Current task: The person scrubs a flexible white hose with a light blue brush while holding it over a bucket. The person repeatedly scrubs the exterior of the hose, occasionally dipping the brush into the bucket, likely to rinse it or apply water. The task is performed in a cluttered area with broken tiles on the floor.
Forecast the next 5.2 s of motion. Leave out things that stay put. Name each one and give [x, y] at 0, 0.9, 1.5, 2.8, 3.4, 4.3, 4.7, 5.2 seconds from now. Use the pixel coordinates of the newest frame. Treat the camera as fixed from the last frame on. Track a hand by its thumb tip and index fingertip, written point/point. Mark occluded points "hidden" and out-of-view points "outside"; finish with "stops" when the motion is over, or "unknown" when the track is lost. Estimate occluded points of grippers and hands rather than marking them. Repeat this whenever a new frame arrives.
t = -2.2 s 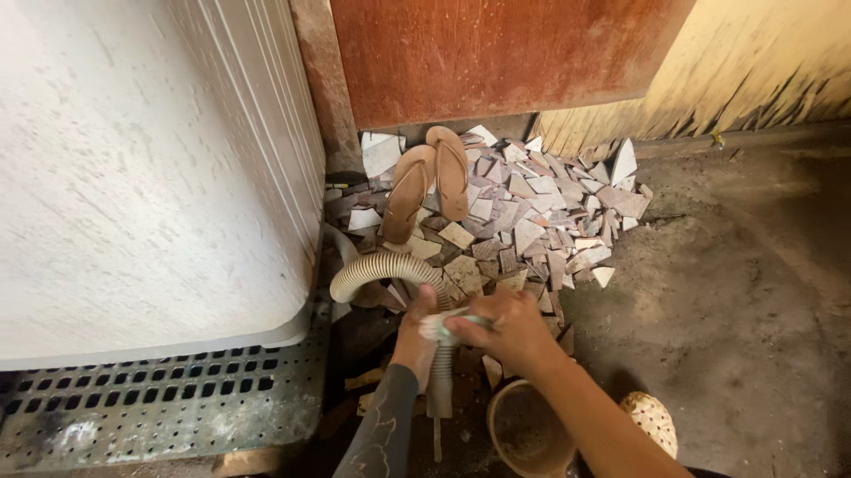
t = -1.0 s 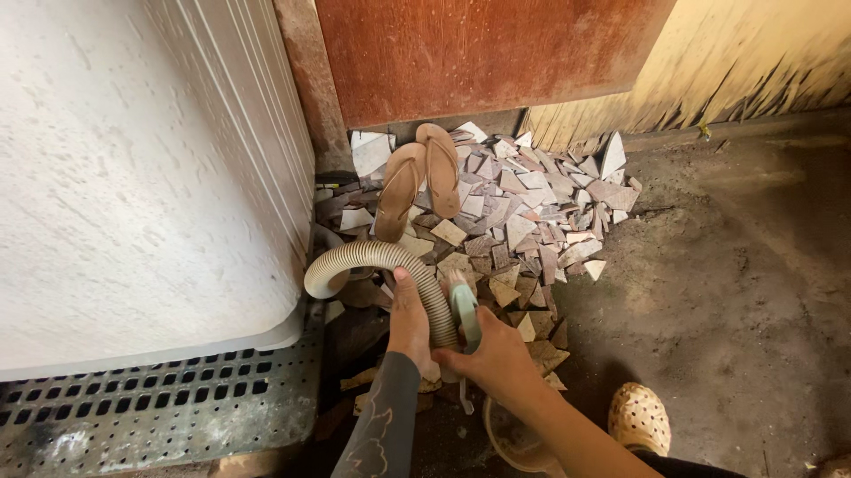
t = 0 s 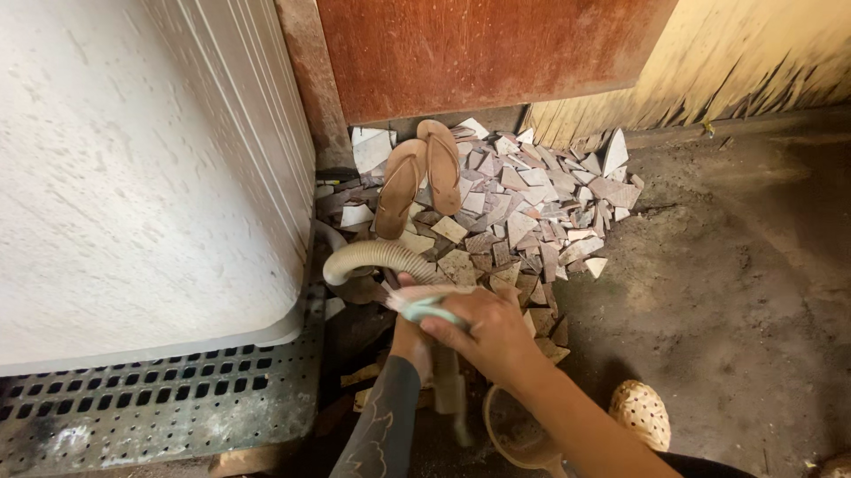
white corrugated flexible hose: [379, 254] [372, 259] [372, 254] [394, 289] [398, 296] [406, 279] [400, 277] [375, 319]
light blue scrub brush: [428, 308] [471, 311] [469, 308] [508, 370] [516, 397] [504, 408] [505, 419] [505, 419]
left hand: [416, 282]/[443, 286] [363, 271]/[427, 275] [367, 267]/[424, 270] [368, 275]/[399, 284] [381, 288]/[411, 305] [389, 289]/[421, 293] [382, 288]/[419, 293] [366, 328]/[400, 339]
right hand: [431, 328]/[437, 320] [453, 341]/[458, 329] [446, 346]/[459, 328] [490, 391]/[495, 379] [515, 413]/[509, 413] [525, 406]/[533, 407] [527, 413]/[538, 409] [519, 368]/[515, 366]

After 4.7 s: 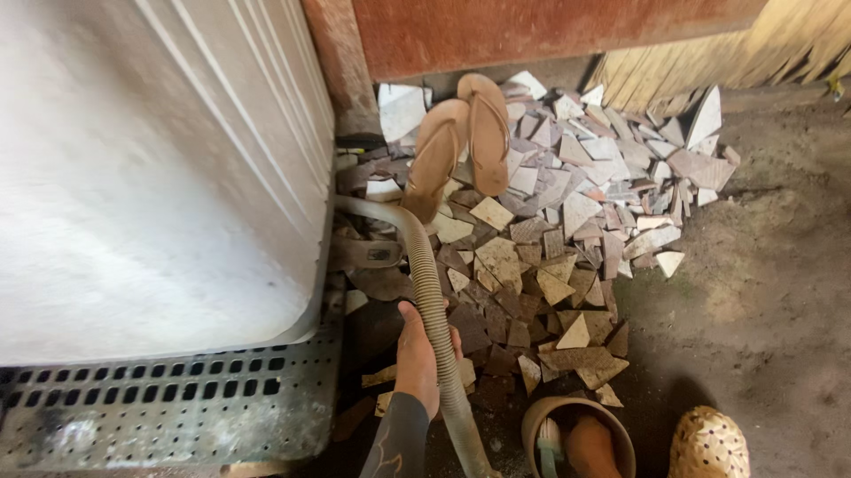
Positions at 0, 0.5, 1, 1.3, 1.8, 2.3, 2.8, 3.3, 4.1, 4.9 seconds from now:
white corrugated flexible hose: [425, 284] [392, 337] [389, 343] [386, 349] [400, 371] [430, 396] [440, 388] [370, 399] [452, 355] [308, 245]
small blue scouring pad: hidden [549, 394] [403, 437] [394, 416] [409, 332] [468, 395] [479, 448] outside [492, 389] [393, 408]
left hand: [402, 300]/[449, 304] [380, 349]/[422, 362] [355, 379]/[410, 377] [366, 383]/[417, 387] [415, 437]/[394, 395] [468, 471]/[453, 450] [442, 422]/[431, 399] [369, 364]/[377, 365] [460, 425]/[441, 386] [300, 321]/[342, 311]
right hand: [568, 431]/[580, 426] [566, 388]/[561, 383] [372, 413]/[423, 378] [373, 410]/[417, 392] [380, 333]/[391, 344] [447, 374]/[433, 393] [463, 407]/[450, 417] outside [524, 341]/[487, 342] [364, 381]/[350, 384]

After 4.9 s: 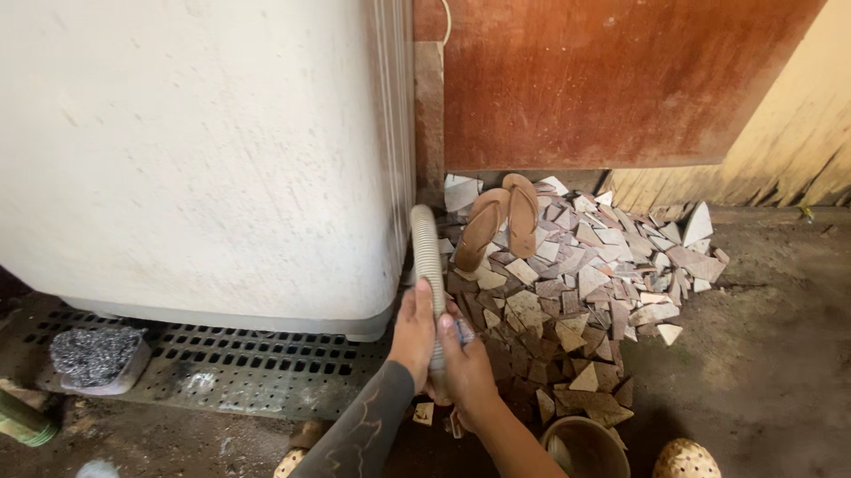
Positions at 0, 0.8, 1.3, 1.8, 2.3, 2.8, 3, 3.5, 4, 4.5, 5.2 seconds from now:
white corrugated flexible hose: [425, 246] [398, 241] [431, 231] [464, 239] [435, 236] [518, 282] [516, 267] [502, 270] [462, 265] [468, 267] [473, 263]
light blue scrub brush: hidden hidden hidden hidden hidden [561, 470] [559, 471] [516, 353] [495, 377] [494, 319] [500, 321]
small blue scouring pad: [464, 332] [446, 358] [473, 364] [399, 366] [328, 369] stops
left hand: [421, 280]/[432, 290] [384, 281]/[412, 291] [438, 302]/[434, 315] [475, 336]/[447, 330] [452, 323]/[444, 324] [459, 322]/[479, 341] [467, 321]/[496, 352] [484, 326]/[479, 330] [457, 304]/[455, 304] [463, 299]/[473, 304] [467, 303]/[475, 304]
right hand: [449, 318]/[432, 333] [427, 349]/[432, 354] [462, 341]/[445, 358] [463, 387]/[452, 406] [464, 413]/[460, 419] [560, 465]/[572, 475] [551, 459]/[568, 470] [523, 353]/[524, 341] [484, 378]/[498, 362] [486, 322]/[505, 302] [491, 325]/[510, 301]

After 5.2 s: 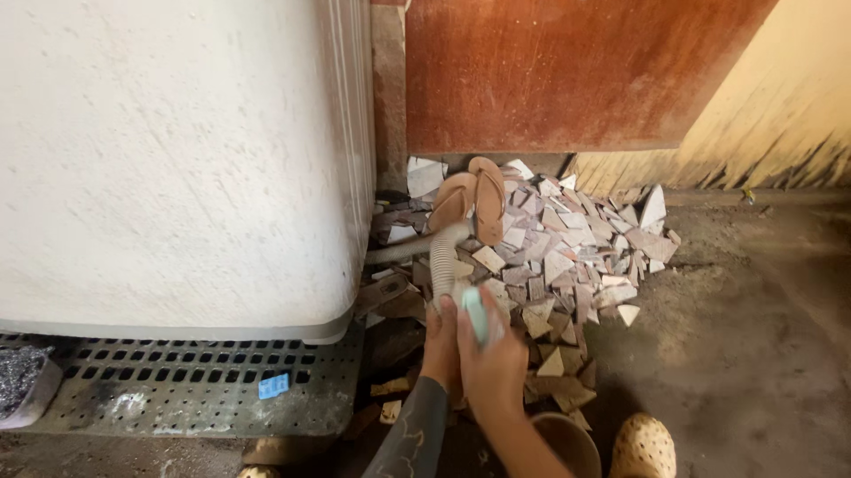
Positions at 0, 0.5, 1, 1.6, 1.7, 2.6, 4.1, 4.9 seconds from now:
white corrugated flexible hose: [443, 252] [404, 233] [443, 256] [427, 257] [441, 266] [412, 305] [398, 311] [401, 315]
light blue scrub brush: [473, 313] [458, 296] [468, 289] [484, 353] [494, 336] [447, 424] [424, 385] [430, 383]
left hand: [438, 296]/[446, 295] [411, 275]/[421, 270] [433, 298]/[444, 295] [420, 296]/[426, 295] [424, 306]/[432, 303] [390, 306]/[417, 328] [378, 311]/[407, 327] [383, 314]/[414, 325]
right hand: [465, 320]/[484, 293] [447, 308]/[464, 280] [453, 290]/[470, 269] [495, 314]/[489, 308] [478, 315]/[472, 311] [430, 439]/[443, 416] [409, 379]/[416, 375] [421, 380]/[423, 369]

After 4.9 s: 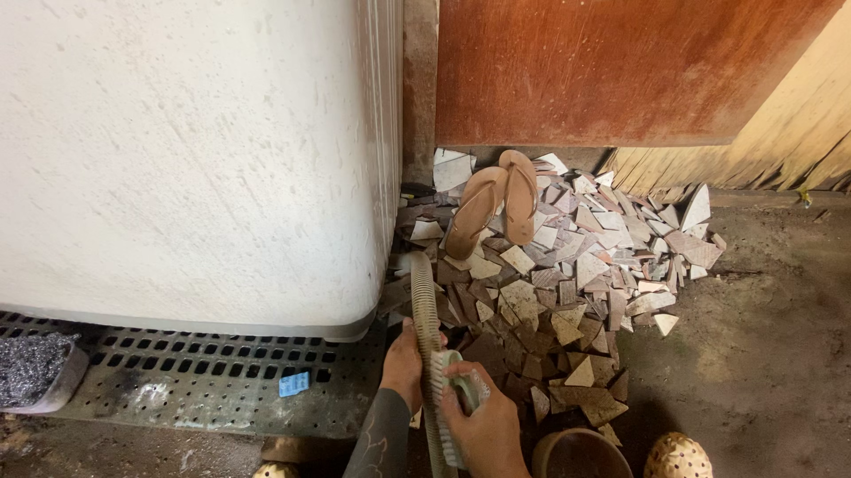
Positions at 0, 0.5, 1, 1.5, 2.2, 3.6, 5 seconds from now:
white corrugated flexible hose: [425, 321] [445, 320] [440, 324] [440, 340] [443, 342] [429, 319] [421, 370]
light blue scrub brush: [456, 398] [466, 307] [452, 310] [466, 412] [463, 342] [442, 343] [417, 299]
left hand: [407, 320]/[439, 333] [433, 325]/[442, 318] [429, 332]/[436, 326] [421, 339]/[430, 336] [421, 310]/[452, 316] [412, 318]/[432, 316] [403, 338]/[413, 339]
right hand: [447, 395]/[449, 383] [455, 298]/[457, 290] [449, 286]/[444, 284] [462, 393]/[460, 387] [465, 337]/[478, 302] [430, 364]/[440, 322] [406, 316]/[422, 291]

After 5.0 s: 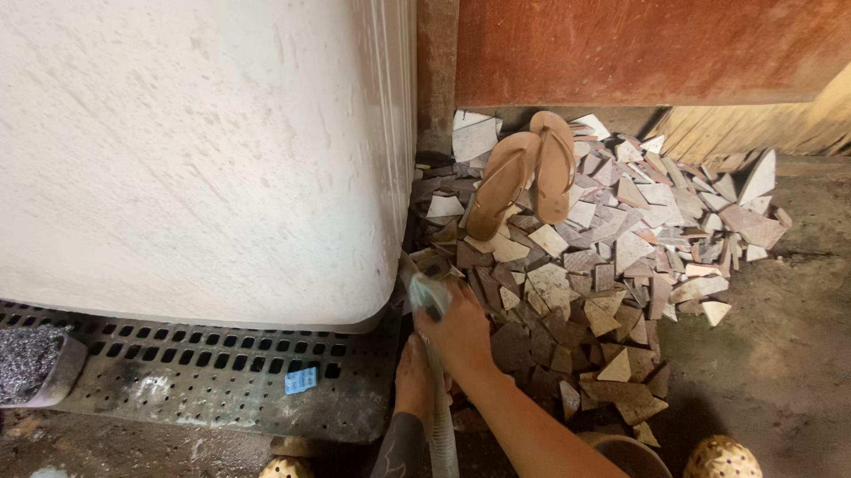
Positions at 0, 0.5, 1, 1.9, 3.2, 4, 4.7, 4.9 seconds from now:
white corrugated flexible hose: [433, 372] [461, 368] [458, 310] [489, 302] [503, 331] [522, 310] [495, 316] [506, 301]
light blue scrub brush: [428, 296] [438, 277] [449, 330] [454, 307] [424, 264] [417, 246] [461, 272] [423, 247]
left hand: [412, 337]/[425, 335] [439, 335]/[454, 329] [445, 320]/[464, 322] [473, 303]/[433, 293] [431, 284]/[423, 250] [423, 265]/[413, 232] [465, 293]/[459, 252] [434, 262]/[416, 236]
right hand: [415, 316]/[434, 286] [434, 295]/[454, 268] [466, 339]/[458, 326] [508, 324]/[506, 312] [531, 346]/[525, 345] [567, 325]/[562, 336] [497, 333]/[497, 318] [514, 314]/[511, 307]

